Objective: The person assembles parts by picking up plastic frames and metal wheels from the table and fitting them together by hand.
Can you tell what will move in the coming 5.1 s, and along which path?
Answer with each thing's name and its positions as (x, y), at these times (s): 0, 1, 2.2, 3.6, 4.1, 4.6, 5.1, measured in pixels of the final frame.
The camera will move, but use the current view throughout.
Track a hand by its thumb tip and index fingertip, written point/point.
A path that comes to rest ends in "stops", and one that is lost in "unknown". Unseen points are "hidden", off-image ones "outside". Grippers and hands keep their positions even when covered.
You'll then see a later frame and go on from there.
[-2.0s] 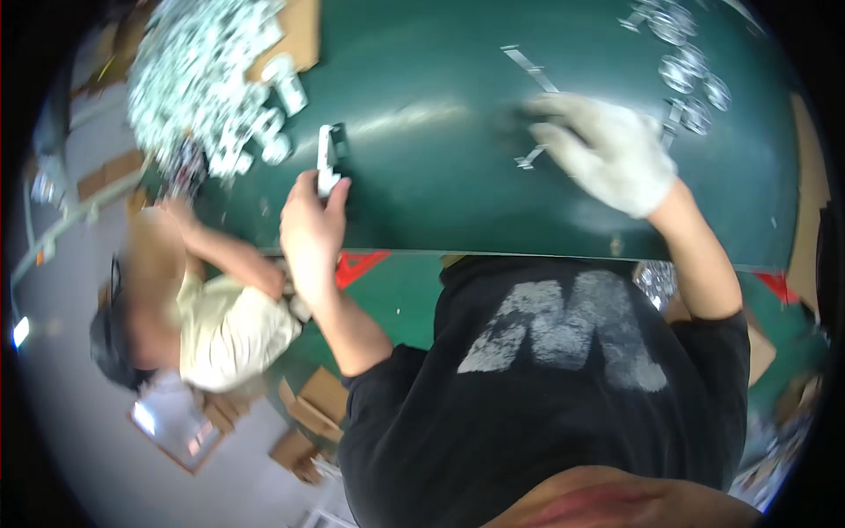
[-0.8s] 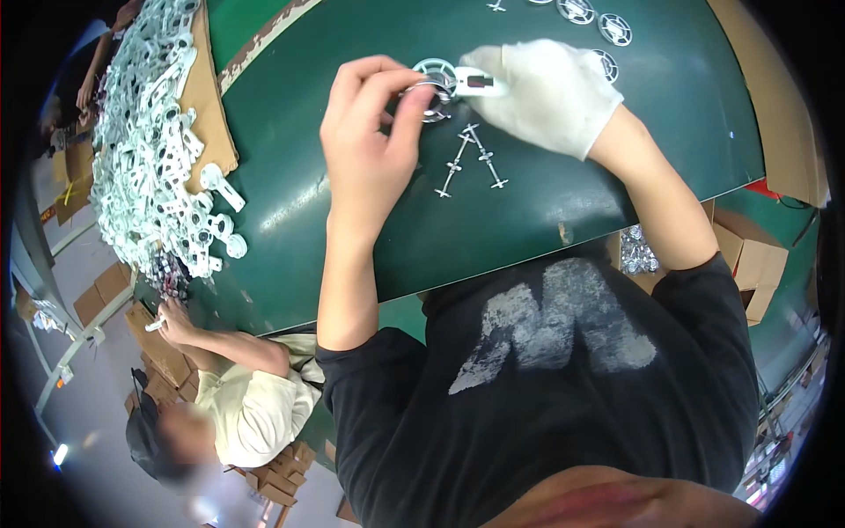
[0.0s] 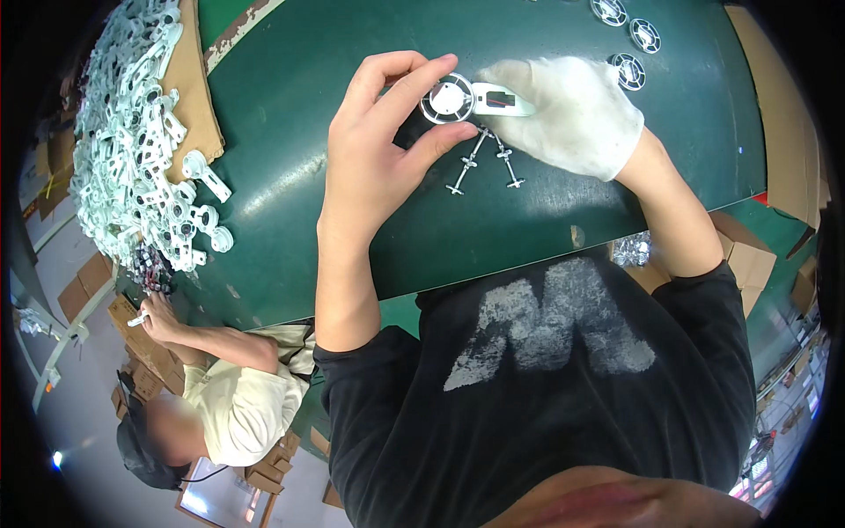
chrome spoked wheel: (448, 99) (466, 122) hidden hidden hidden hidden hidden
white plastic fan frame: hidden hidden hidden (283, 110) (204, 179) hidden hidden
left hand: (465, 130)/(451, 65) (492, 116)/(496, 78) (210, 183)/(206, 180) (286, 122)/(259, 105) (159, 189)/(195, 128) (59, 222)/(66, 201) (297, 169)/(256, 152)
right hand: (491, 104)/(484, 74) (467, 129)/(466, 101) (485, 81)/(481, 65) (479, 84)/(475, 68) (484, 88)/(481, 75) (489, 83)/(482, 67) (481, 90)/(479, 81)

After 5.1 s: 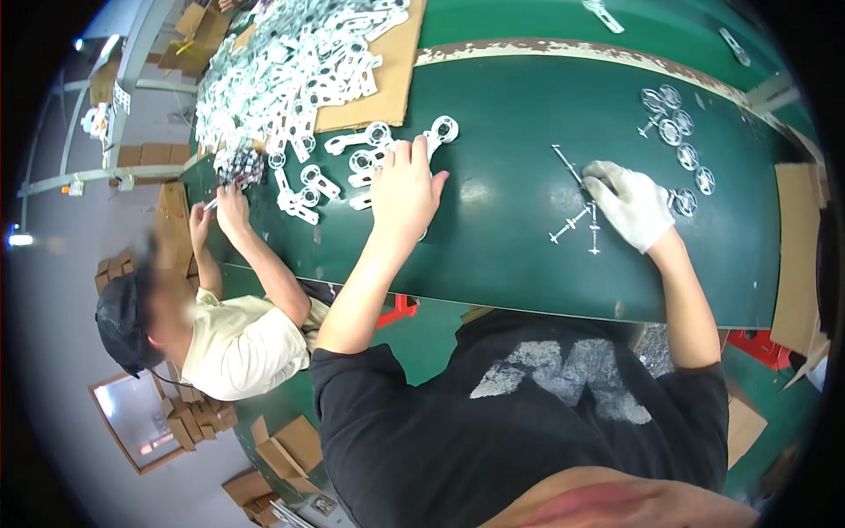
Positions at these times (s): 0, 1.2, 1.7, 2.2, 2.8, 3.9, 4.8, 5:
white plastic fan frame: hidden (770, 277) (613, 144) (617, 170) (636, 168) hidden (602, 200) (598, 201)
chrome spoked wheel: hidden (694, 163) (578, 152) (566, 161) (545, 257) (509, 227) (585, 191) (582, 191)
left hand: (439, 173)/(422, 141) (685, 199)/(699, 176) (591, 173)/(572, 127) (554, 135)/(571, 157) (560, 212)/(562, 186) (522, 249)/(518, 209) (583, 212)/(591, 169) (585, 218)/(590, 172)
right hand: (593, 183)/(591, 179) (764, 248)/(744, 222) (598, 168)/(592, 151) (603, 189)/(602, 174) (617, 164)/(621, 155) (618, 165)/(620, 154) (604, 204)/(601, 177) (599, 202)/(598, 180)

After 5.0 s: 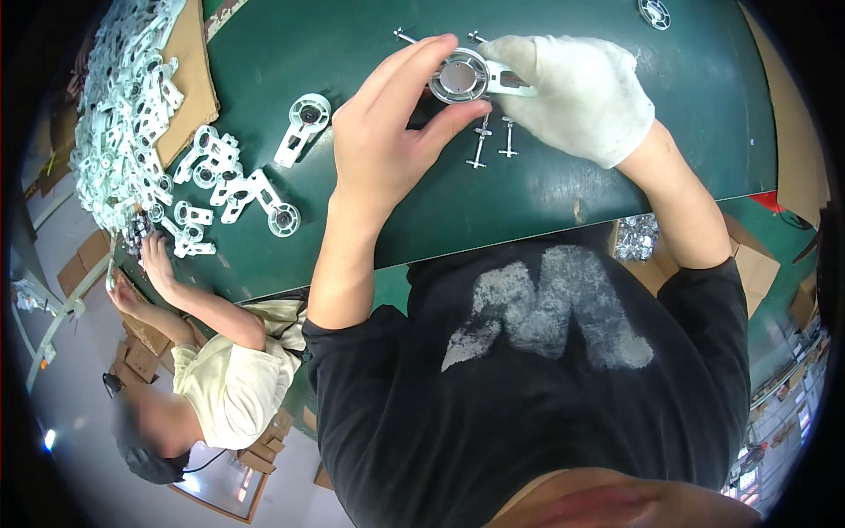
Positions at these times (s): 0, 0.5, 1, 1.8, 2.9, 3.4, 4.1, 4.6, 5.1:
white plastic fan frame: (495, 78) (497, 92) (473, 91) hidden hidden hidden hidden hidden hidden
chrome spoked wheel: (458, 77) (484, 97) (470, 106) hidden hidden hidden hidden hidden hidden
white plastic fan frame: (302, 128) (302, 128) (302, 128) (306, 121) outside (513, 38) (516, 21) (499, 20) (514, 38)
chrome spoked wheel: hidden hidden hidden hidden outside (479, 31) (487, 40) (478, 39) (486, 57)
left hand: (483, 109)/(458, 45) (471, 114)/(476, 65) (501, 109)/(494, 61) (322, 118)/(290, 83) (509, 3)/outside (494, 64)/(490, 3) (501, 78)/outside (491, 43)/(496, 4) (527, 79)/(534, 18)
right hand: (498, 79)/(484, 49) (478, 119)/(480, 103) (467, 105)/(474, 72) (475, 69)/(466, 48) outside (520, 51)/(513, 34) (474, 57)/(472, 47) (473, 54)/(483, 30) (483, 72)/(477, 41)

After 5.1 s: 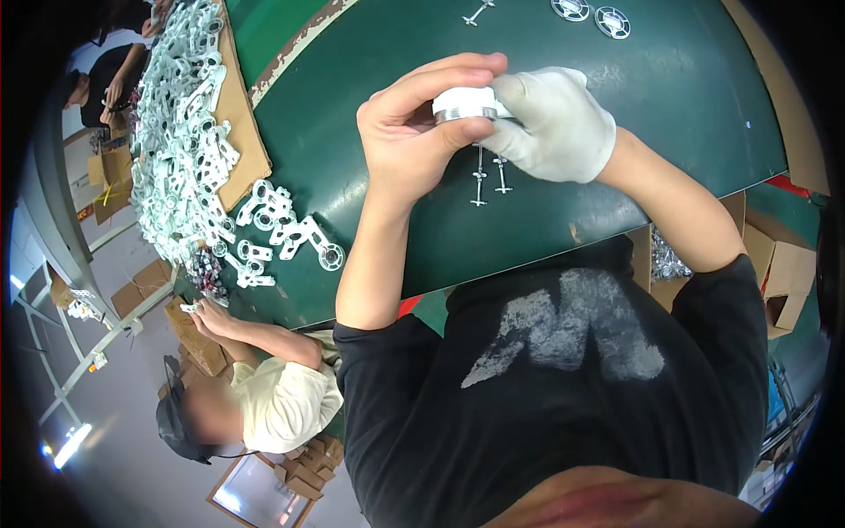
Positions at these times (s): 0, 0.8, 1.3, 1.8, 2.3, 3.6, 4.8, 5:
white plastic fan frame: (322, 246) (322, 246) (351, 191) outside outside (511, 84) hidden hidden
chrome spoked wheel: hidden hidden hidden outside (429, 7) (504, 91) hidden hidden
left hand: (495, 127)/(486, 76) (269, 138)/(256, 148) (352, 206)/(338, 191) outside (440, 16)/outside (489, 110)/(486, 75) (253, 140)/(246, 135) (255, 214)/(248, 196)
right hand: (468, 126)/(463, 98) (475, 114)/(474, 89) (456, 167)/(434, 125) outside (512, 9)/(516, 5) (480, 109)/(487, 108) (493, 63)/(496, 41) (485, 84)/(484, 60)

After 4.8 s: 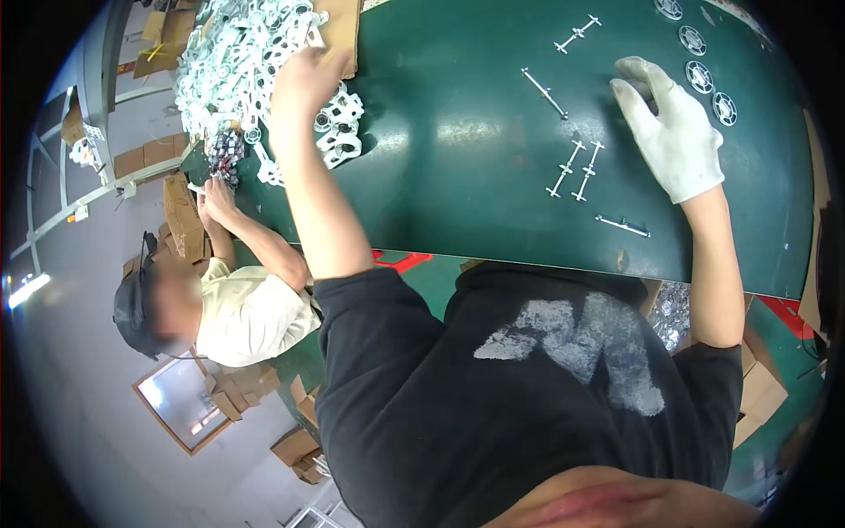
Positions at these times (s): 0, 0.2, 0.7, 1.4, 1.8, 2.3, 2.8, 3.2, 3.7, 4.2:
white plastic fan frame: hidden hidden (566, 54) (734, 65) (675, 32) (672, 39) (662, 43) (650, 43) (629, 69) (627, 86)
chrome spoked wheel: (723, 108) (723, 108) (723, 108) (684, 80) (621, 79) (588, 56) (598, 49) (611, 65) (627, 61) (624, 64)
left hand: (341, 41)/(334, 34) (304, 116)/(304, 96) (523, 49)/(541, 25) (677, 92)/(688, 72) (620, 90)/(632, 61) (601, 91)/(616, 65) (610, 85)/(587, 32) (624, 87)/(598, 45) (632, 93)/(616, 28) (622, 94)/(619, 53)
right hand: (623, 82)/(627, 66) (607, 95)/(609, 75) (602, 99)/(602, 62) (733, 47)/(732, 41) (667, 49)/(670, 37) (660, 55)/(664, 38) (658, 62)/(659, 45) (652, 66)/(652, 55) (639, 86)/(636, 62) (636, 97)/(632, 76)

